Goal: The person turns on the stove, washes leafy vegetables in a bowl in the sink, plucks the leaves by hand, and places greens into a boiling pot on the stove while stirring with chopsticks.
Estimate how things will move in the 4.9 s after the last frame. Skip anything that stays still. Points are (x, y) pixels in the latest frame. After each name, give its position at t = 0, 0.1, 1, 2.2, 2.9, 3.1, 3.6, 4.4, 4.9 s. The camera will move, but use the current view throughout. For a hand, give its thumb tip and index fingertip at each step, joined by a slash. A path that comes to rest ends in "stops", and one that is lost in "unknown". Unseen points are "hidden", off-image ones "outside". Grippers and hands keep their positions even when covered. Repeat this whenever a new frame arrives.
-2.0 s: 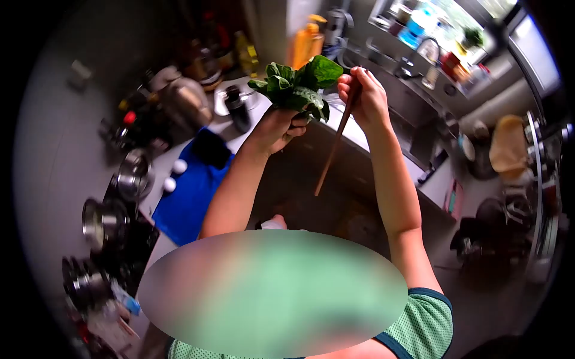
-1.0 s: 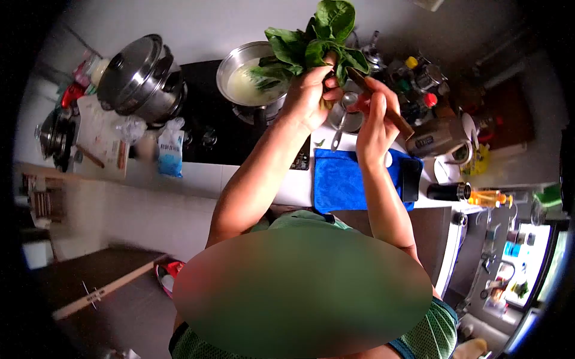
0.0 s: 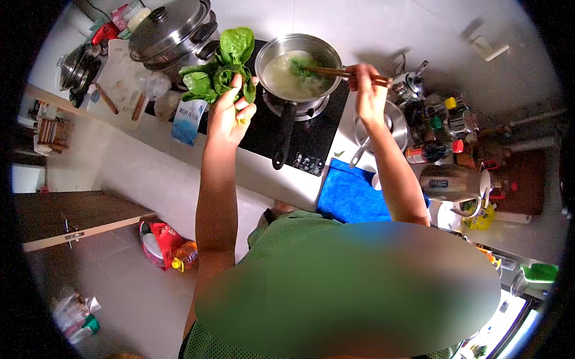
bunch of leafy greens: (222, 72) (224, 71) (246, 79) (235, 87) (225, 92) (226, 92) (223, 94) (230, 91) (224, 96)
pair of wooden chopsticks: (346, 74) (348, 71) (370, 64) (333, 70) (331, 62) (343, 53) (307, 64) (342, 57) (301, 70)
left hand: (234, 77)/(241, 75) (237, 76)/(243, 75) (256, 96)/(255, 98) (241, 109)/(240, 103) (231, 115)/(231, 117) (231, 115)/(232, 116) (230, 118)/(230, 116) (237, 114)/(236, 115) (231, 119)/(231, 118)
right hand: (360, 68)/(349, 73) (375, 63)/(361, 69) (409, 59)/(390, 62) (333, 64)/(334, 65) (336, 57)/(337, 55) (344, 49)/(345, 47) (312, 60)/(311, 57) (339, 53)/(341, 53) (304, 61)/(304, 61)

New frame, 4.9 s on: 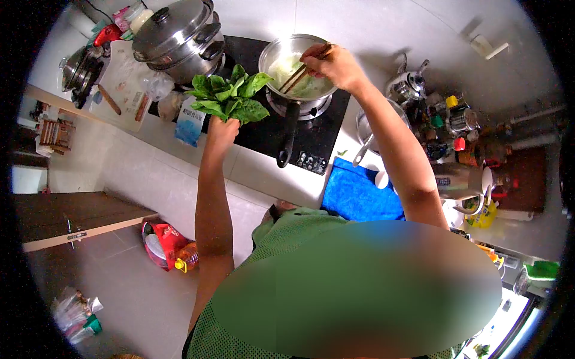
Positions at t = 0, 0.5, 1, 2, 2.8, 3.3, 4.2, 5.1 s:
bunch of leafy greens: (228, 95) (233, 96) (227, 102) (232, 113) (230, 119) (168, 128) (162, 139) (160, 135)
pair of wooden chopsticks: (305, 69) (351, 54) (300, 67) (326, 72) (411, 80) (264, 97) (256, 110) (259, 109)
round black stove knob: hidden hidden hidden hidden hidden (214, 125) (225, 121) (227, 122)
left hand: (235, 118)/(235, 117) (239, 119)/(240, 118) (233, 125)/(232, 123) (240, 140)/(239, 137) (238, 139)/(239, 147) (177, 141)/(181, 145) (169, 153)/(168, 153) (167, 149)/(166, 147)
right hand: (308, 60)/(307, 60) (345, 49)/(347, 50) (304, 61)/(303, 59) (329, 65)/(328, 64) (422, 73)/(412, 68) (229, 115)/(233, 112) (228, 118)/(232, 117) (229, 120)/(232, 118)

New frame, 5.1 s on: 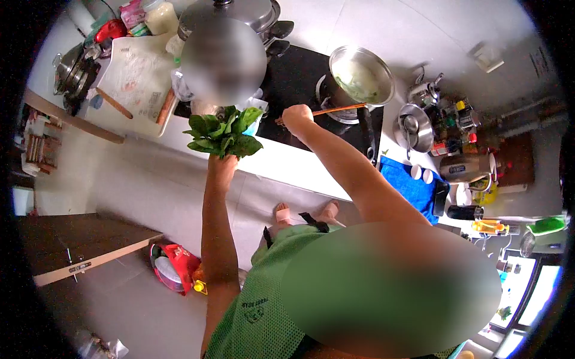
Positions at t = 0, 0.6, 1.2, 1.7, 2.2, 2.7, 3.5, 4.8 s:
bunch of leafy greens: (225, 133) (219, 128) (258, 108) (268, 113) (275, 117) (288, 114) (315, 105) (310, 137)
pair of wooden chopsticks: (323, 111) (325, 104) (402, 70) (380, 63) (388, 66) (395, 83) (429, 144) (419, 148)
left hand: (236, 149)/(233, 148) (231, 146)/(227, 147) (265, 131)/(262, 132) (278, 135)/(276, 137) (284, 138)/(281, 137) (293, 132)/(299, 135) (313, 127)/(313, 127) (314, 161)/(313, 156)
right hand: (291, 122)/(292, 120) (290, 115)/(291, 114) (402, 50)/(407, 60) (389, 52)/(386, 56) (395, 62)/(392, 63) (401, 79)/(397, 78) (427, 148)/(428, 144) (387, 167)/(392, 157)

